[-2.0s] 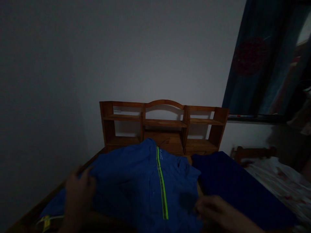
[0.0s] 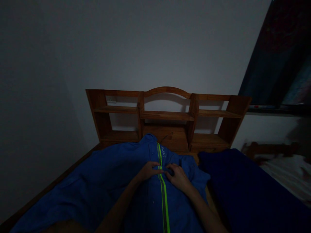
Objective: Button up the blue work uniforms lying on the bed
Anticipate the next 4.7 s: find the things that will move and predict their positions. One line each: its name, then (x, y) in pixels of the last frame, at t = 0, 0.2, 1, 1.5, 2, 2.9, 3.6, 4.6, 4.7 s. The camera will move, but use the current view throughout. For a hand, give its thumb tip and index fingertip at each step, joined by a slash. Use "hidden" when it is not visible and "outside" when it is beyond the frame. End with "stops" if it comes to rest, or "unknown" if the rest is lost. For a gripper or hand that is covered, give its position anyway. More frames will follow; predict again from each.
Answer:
blue work jacket with neon stripe: (141, 186) (141, 187) (142, 186) (142, 185) (150, 192) stops
right hand: (167, 172)/(165, 168) (167, 172)/(166, 169) (167, 171)/(166, 168) (167, 169)/(167, 167) (181, 168)/(179, 161) (165, 172)/(164, 167) (164, 171)/(163, 169) (163, 174)/(163, 169) (162, 174)/(163, 168)

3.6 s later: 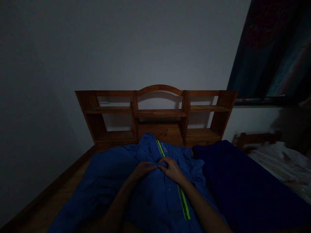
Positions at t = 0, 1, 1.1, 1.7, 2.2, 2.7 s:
left hand: (156, 167)/(156, 168) (155, 166)/(156, 164) (155, 164)/(157, 164) (154, 160)/(156, 163) (155, 162)/(156, 164) (156, 163)/(157, 164)

